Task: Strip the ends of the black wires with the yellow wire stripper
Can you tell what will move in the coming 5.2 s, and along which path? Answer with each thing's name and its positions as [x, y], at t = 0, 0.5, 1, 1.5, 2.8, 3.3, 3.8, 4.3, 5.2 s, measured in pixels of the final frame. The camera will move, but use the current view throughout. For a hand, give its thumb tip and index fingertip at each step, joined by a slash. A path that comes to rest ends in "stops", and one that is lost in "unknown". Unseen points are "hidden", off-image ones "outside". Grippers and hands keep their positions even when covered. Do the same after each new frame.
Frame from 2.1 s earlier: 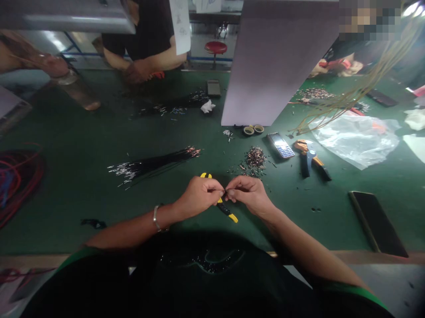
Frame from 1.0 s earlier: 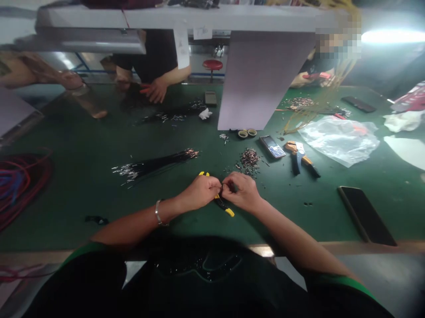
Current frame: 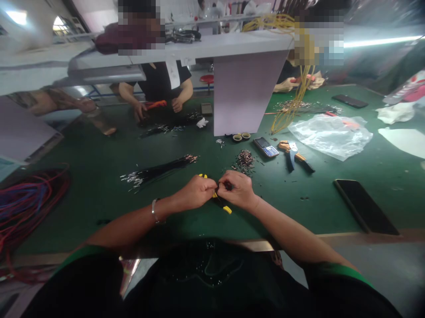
yellow and black wire stripper: [217, 197] [217, 197] [217, 197] [217, 197] [215, 166] [219, 170] [215, 174] [215, 175] [214, 181]
short black wire: [218, 185] [217, 186] [213, 182] [213, 181] [203, 173] [203, 173] [204, 176] [204, 178] hidden
left hand: [212, 190]/[207, 197] [211, 190]/[207, 197] [211, 185]/[211, 188] [212, 183]/[212, 186] [202, 172]/[202, 175] [202, 172]/[202, 175] [205, 176]/[201, 179] [205, 178]/[200, 180] [205, 184]/[204, 185]
right hand: [223, 183]/[221, 188] [222, 183]/[221, 187] [216, 180]/[217, 181] [216, 179]/[215, 181] [224, 184]/[213, 172] [222, 191]/[213, 176] [218, 196]/[209, 186] [215, 195]/[209, 189] [218, 195]/[212, 183]

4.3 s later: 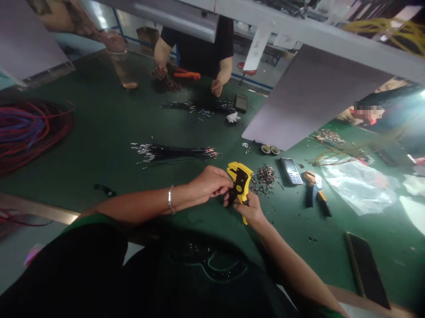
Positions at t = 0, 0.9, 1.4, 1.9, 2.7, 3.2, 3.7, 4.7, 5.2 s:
yellow and black wire stripper: [242, 185] [238, 190] [232, 204] [230, 207] [245, 188] [245, 186] [243, 187] [238, 188] [241, 187]
left hand: [233, 185]/[230, 188] [233, 193]/[232, 195] [239, 199]/[229, 201] [249, 200]/[233, 204] [239, 191]/[236, 194] [233, 186]/[231, 188] [236, 189]/[232, 189] [233, 190]/[228, 190] [232, 188]/[231, 190]
right hand: [234, 206]/[229, 197] [236, 205]/[236, 192] [240, 210]/[237, 195] [241, 213]/[239, 198] [241, 210]/[239, 200] [235, 210]/[233, 197] [233, 208]/[232, 199] [228, 201]/[231, 200] [229, 199]/[232, 200]

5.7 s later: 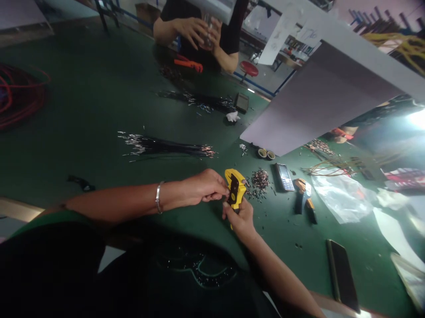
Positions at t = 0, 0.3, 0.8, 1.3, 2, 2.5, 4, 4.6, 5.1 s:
yellow and black wire stripper: [235, 191] [233, 191] [232, 188] [245, 184] [252, 183] [251, 183] [256, 185] [245, 187] [242, 188]
short black wire: [228, 194] [226, 192] [225, 189] [223, 186] [231, 179] [230, 176] [235, 198] [227, 179] [224, 177]
left hand: [228, 194]/[226, 196] [226, 195]/[226, 195] [223, 190]/[225, 191] [220, 187]/[221, 187] [228, 180]/[230, 182] [228, 179]/[235, 174] [231, 200]/[233, 203] [227, 179]/[226, 183] [222, 177]/[224, 182]
right hand: [223, 203]/[226, 203] [224, 205]/[225, 202] [224, 205]/[225, 200] [233, 200]/[235, 195] [239, 199]/[239, 190] [240, 198]/[238, 188] [239, 200]/[241, 189] [232, 207]/[230, 192] [229, 209]/[228, 193]

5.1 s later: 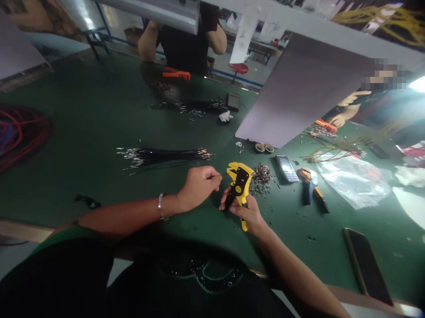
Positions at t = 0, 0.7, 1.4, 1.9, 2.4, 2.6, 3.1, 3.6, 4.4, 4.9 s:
yellow and black wire stripper: [240, 186] [242, 188] [239, 189] [230, 201] [231, 199] [230, 200] [229, 197] [229, 194] [231, 187] [238, 183]
short black wire: [220, 178] [224, 188] [225, 189] [217, 189] [218, 192] [217, 192] [219, 192] [218, 190] [224, 186] [230, 184]
left hand: [218, 178]/[220, 182] [218, 187]/[223, 194] [222, 191]/[224, 199] [238, 198]/[229, 199] [239, 203]/[233, 202] [237, 203]/[232, 203] [242, 203]/[236, 204] [234, 202]/[233, 201] [229, 190]/[225, 198] [231, 187]/[230, 190]
right hand: [229, 208]/[227, 193] [228, 209]/[227, 195] [228, 209]/[228, 202] [234, 210]/[235, 189] [235, 209]/[239, 189] [236, 209]/[238, 190] [236, 207]/[236, 195] [234, 206]/[235, 199] [233, 203]/[233, 197] [235, 199]/[236, 197]

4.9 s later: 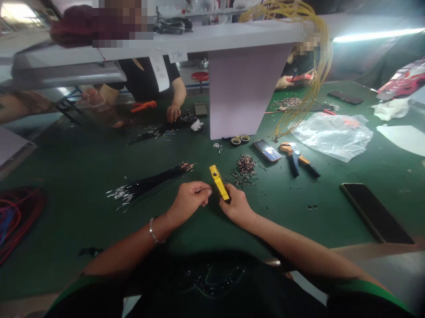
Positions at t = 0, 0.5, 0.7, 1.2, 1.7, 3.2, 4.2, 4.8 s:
yellow and black wire stripper: [220, 185] [220, 182] [219, 181] [223, 180] [225, 180] [216, 193] [221, 196] [215, 194]
short black wire: [211, 189] [209, 186] [208, 184] [206, 180] [208, 188] hidden hidden hidden
left hand: [212, 191]/[212, 194] [211, 187]/[212, 188] [211, 185]/[211, 186] [204, 182]/[206, 181] [206, 190]/[208, 190] [150, 237]/[154, 236] [196, 222]/[202, 221] [187, 212]/[194, 212]
right hand: [223, 200]/[223, 197] [223, 198]/[222, 195] [222, 198]/[221, 194] [223, 198]/[221, 192] [227, 203]/[217, 193] [221, 217]/[210, 203] [219, 221]/[211, 204] [214, 222]/[208, 206]

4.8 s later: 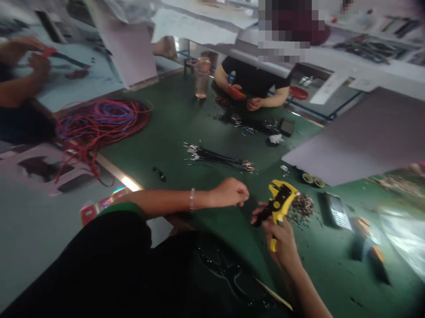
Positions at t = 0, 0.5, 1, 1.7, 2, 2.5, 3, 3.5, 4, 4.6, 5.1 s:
yellow and black wire stripper: [278, 205] [275, 214] [273, 215] [271, 211] [274, 207] [279, 205] [280, 204] [282, 204] [282, 205] [285, 208] [283, 211]
short black wire: hidden hidden hidden hidden hidden [262, 194] [267, 187] [265, 194] [265, 187] [271, 187] [269, 188]
small black strip: [159, 174] [161, 172] [163, 171] [142, 157] [132, 150] stops
left hand: [243, 198]/[247, 202] [162, 182]/[166, 182] [157, 180]/[163, 182] unknown
right hand: [263, 223]/[262, 208] [258, 228]/[259, 216] [256, 230]/[257, 216] [257, 227]/[258, 210] [259, 226]/[261, 207] [265, 225]/[263, 206] [267, 227]/[264, 206] [269, 227]/[264, 206] [271, 229]/[265, 205] [277, 236]/[264, 210] [274, 237]/[262, 212]

